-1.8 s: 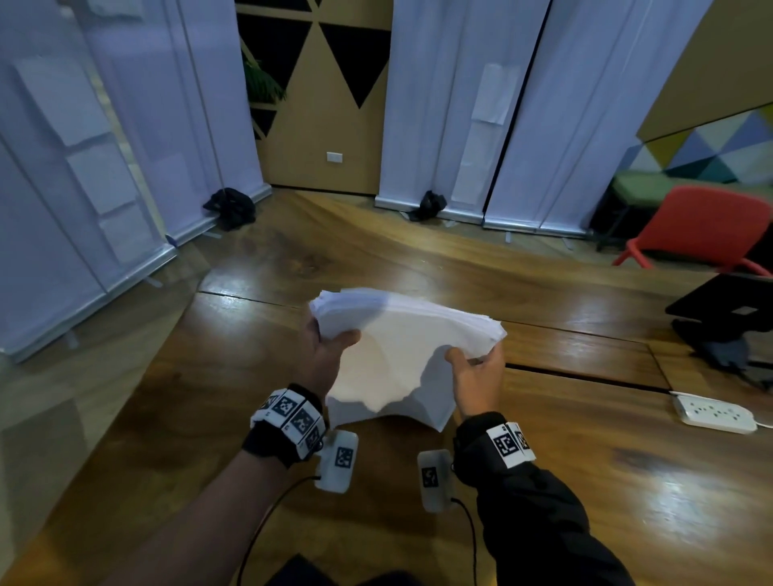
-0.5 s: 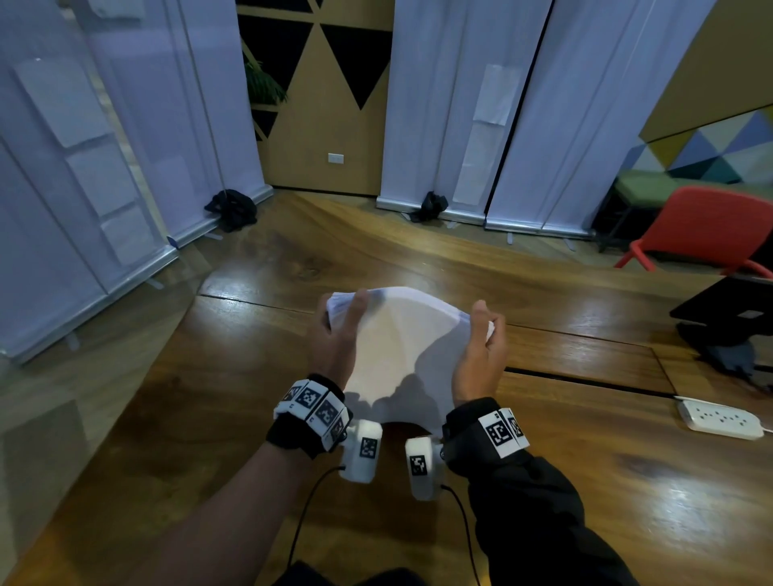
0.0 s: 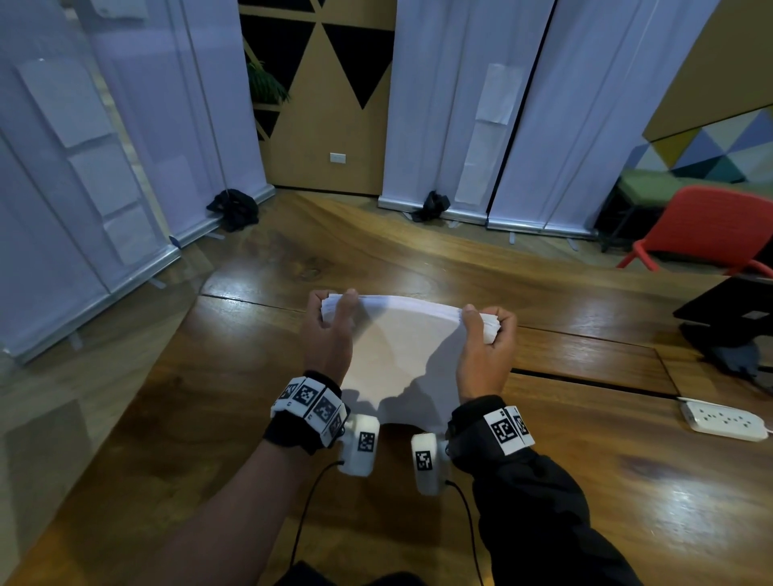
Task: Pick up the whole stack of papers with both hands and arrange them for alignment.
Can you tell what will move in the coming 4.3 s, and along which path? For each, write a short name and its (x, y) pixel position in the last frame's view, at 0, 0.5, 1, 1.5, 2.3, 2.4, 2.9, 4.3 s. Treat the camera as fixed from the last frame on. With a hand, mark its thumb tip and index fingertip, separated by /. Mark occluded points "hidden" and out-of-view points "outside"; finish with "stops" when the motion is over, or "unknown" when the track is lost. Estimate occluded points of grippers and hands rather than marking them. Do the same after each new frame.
stack of white paper: (405, 358) (403, 362) (397, 363) (405, 345) (403, 357) (404, 360) (401, 358) (398, 451)
left hand: (350, 291)/(346, 302) (356, 297)/(342, 304) (364, 353)/(359, 332) (362, 361)/(362, 341) (369, 365)/(360, 349) (367, 365)/(357, 351) (371, 374)/(369, 353) (311, 450)/(311, 431)
right hand: (469, 307)/(479, 312) (486, 310)/(481, 326) (434, 350)/(461, 338) (440, 365)/(446, 354) (442, 370)/(453, 353) (445, 371)/(457, 355) (438, 380)/(439, 365) (455, 482)/(452, 468)

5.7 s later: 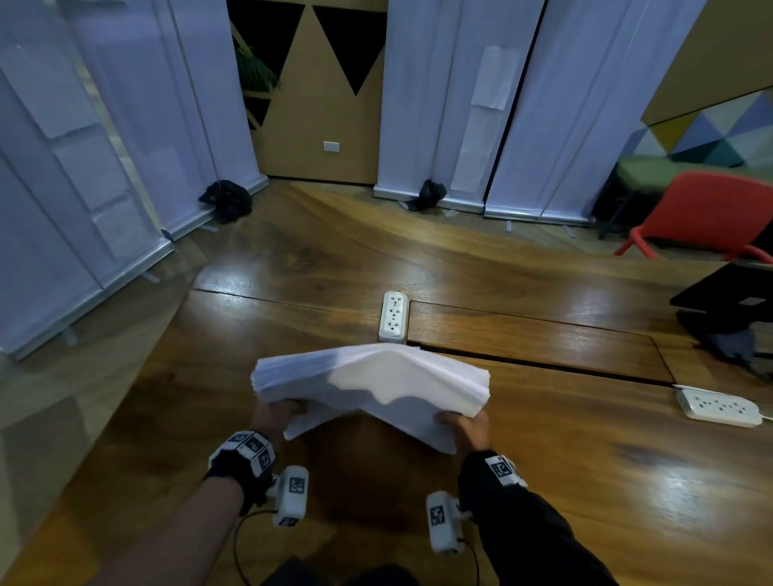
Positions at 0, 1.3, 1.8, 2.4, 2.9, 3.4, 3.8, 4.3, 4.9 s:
stack of white paper: (374, 385) (378, 388) (377, 389) (387, 385) (358, 393) (376, 392) (393, 438) (390, 448) (415, 306)
left hand: (303, 407)/(296, 396) (307, 376)/(298, 365) (301, 340)/(298, 356) (332, 369)/(319, 346) (325, 339)/(325, 318) (327, 314)/(306, 300) (346, 419)/(366, 448) (355, 472)/(345, 467) (344, 364)/(337, 367)
right hand: (431, 421)/(440, 395) (460, 349)/(481, 355) (475, 352)/(481, 366) (521, 331)/(503, 359) (409, 404)/(413, 374) (417, 404)/(422, 397) (417, 473)/(421, 471) (423, 477)/(422, 466) (437, 388)/(445, 368)

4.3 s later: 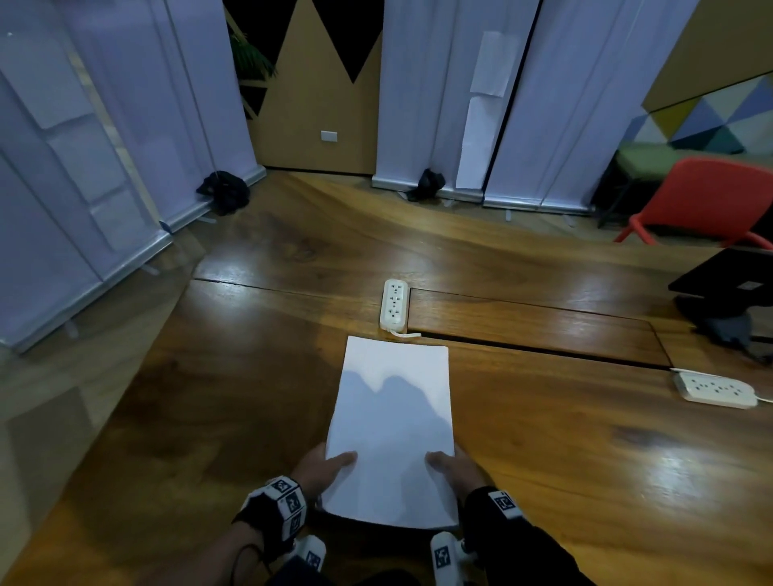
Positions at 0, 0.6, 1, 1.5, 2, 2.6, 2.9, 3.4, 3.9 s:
stack of white paper: (393, 430) (416, 289) (394, 381) (392, 357) (381, 430) (384, 418) stops
left hand: (358, 454)/(348, 450) (347, 347)/(340, 349) (357, 413)/(352, 406) (369, 405)/(358, 398) (356, 467)/(355, 473) (337, 411)/(324, 393) (334, 407)/(327, 395) stops
right hand: (425, 458)/(424, 448) (439, 370)/(446, 350) (427, 414)/(427, 418) (421, 421)/(421, 415) (421, 471)/(419, 469) (439, 447)/(439, 427) (438, 444)/(431, 433) (436, 444)/(436, 436) (436, 444)/(438, 431)

